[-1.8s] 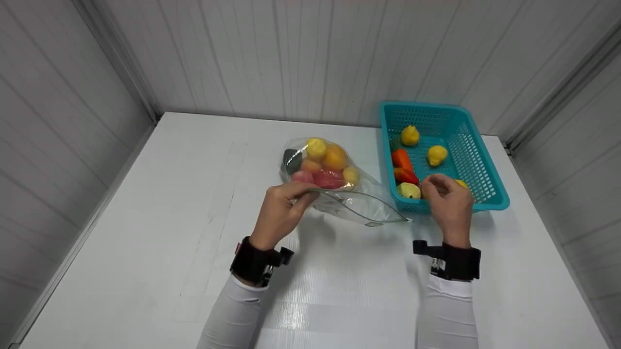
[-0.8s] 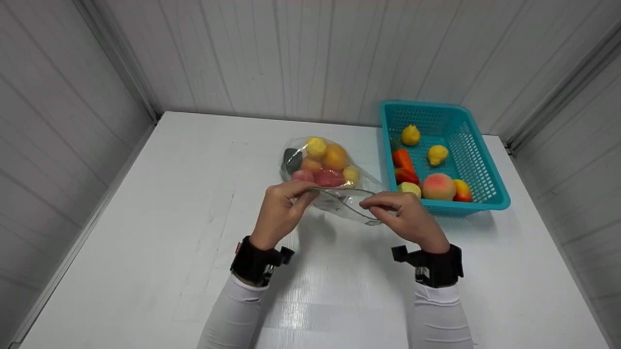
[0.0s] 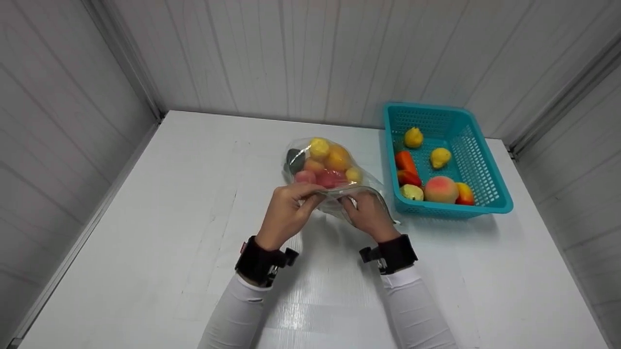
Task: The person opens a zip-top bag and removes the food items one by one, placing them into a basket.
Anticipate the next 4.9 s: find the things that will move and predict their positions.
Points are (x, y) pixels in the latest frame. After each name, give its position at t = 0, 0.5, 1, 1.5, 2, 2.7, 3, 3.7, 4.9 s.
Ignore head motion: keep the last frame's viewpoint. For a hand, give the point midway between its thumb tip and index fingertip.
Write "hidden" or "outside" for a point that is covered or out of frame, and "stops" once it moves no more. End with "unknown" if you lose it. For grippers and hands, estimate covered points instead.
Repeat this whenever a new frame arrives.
red bell pepper: (332, 180) (332, 180) (327, 182) (330, 184) (338, 193) (351, 201) (361, 203) (377, 207) (432, 180)
right hand: (335, 191) (325, 182) (320, 181) (318, 187) (326, 189) (347, 197) (357, 201) (373, 200) (434, 170)

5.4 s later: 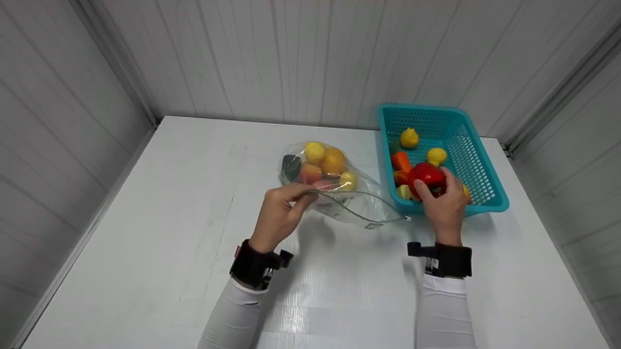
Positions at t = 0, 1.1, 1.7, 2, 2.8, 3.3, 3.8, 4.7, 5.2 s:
pinkish-red apple: (324, 185) (324, 185) (324, 185) (324, 185) (324, 185) (324, 185) (324, 185) (321, 194) (329, 201)
right hand: (425, 171) (431, 173) (427, 171) (388, 198) (341, 206) (332, 195) (310, 188) (315, 189) (322, 192)

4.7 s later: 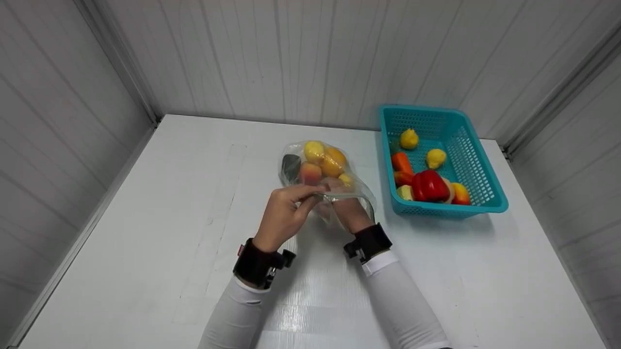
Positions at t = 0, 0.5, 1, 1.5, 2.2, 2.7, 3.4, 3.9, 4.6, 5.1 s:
pinkish-red apple: (325, 190) (333, 198) (345, 202) (369, 207) (420, 204) (437, 201) (437, 180) (407, 160) stops
right hand: (315, 188) (322, 191) (339, 198) (367, 202) (420, 196) (438, 192) (438, 174) (442, 176) (419, 171) (391, 196)

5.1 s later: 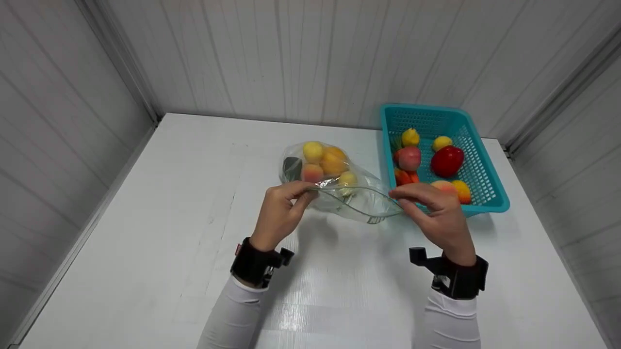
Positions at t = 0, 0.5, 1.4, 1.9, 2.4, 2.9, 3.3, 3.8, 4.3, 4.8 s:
yellow pear: (348, 180) (348, 180) (348, 180) (346, 184) (344, 187) (344, 192) (344, 201) (348, 206) (359, 205) (366, 208)
left hand: (316, 190) (316, 190) (325, 196) (327, 199) (326, 199) (325, 198) (322, 195) stops
right hand: (392, 195) (360, 203) (337, 190) (330, 179) (336, 177) (335, 188) (340, 193) (343, 200) (356, 203) (364, 204)

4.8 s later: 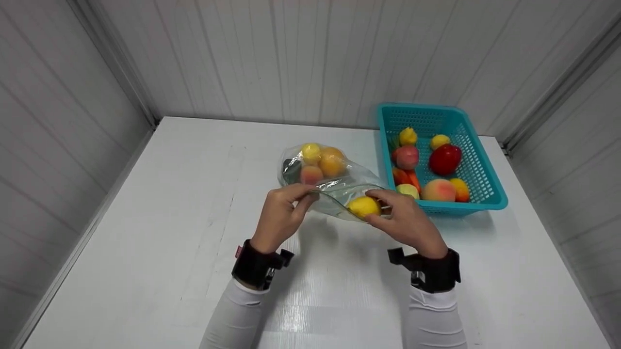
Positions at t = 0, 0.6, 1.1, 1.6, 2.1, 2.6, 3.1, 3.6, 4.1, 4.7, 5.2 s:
yellow pear: (364, 207) (372, 207) (385, 201) (403, 194) (424, 185) (431, 185) (424, 186) (420, 177) stops
right hand: (362, 204) (369, 203) (383, 196) (403, 188) (421, 179) (431, 178) (437, 178) (419, 178) (374, 204) (354, 195) (321, 187)

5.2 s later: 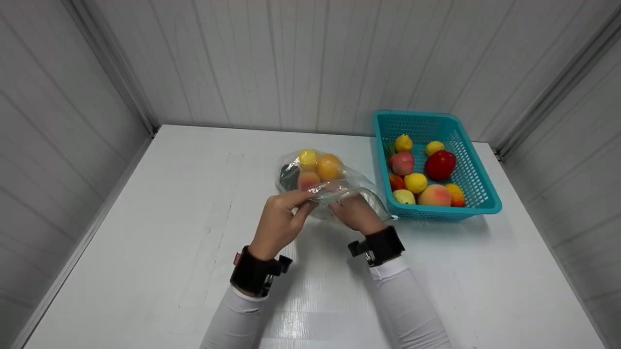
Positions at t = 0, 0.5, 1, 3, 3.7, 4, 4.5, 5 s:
small orange-red peach: (309, 181) (309, 181) (308, 184) hidden (344, 205) (350, 207) (359, 209) (369, 211)
right hand: (319, 192) (299, 191) (299, 179) unknown

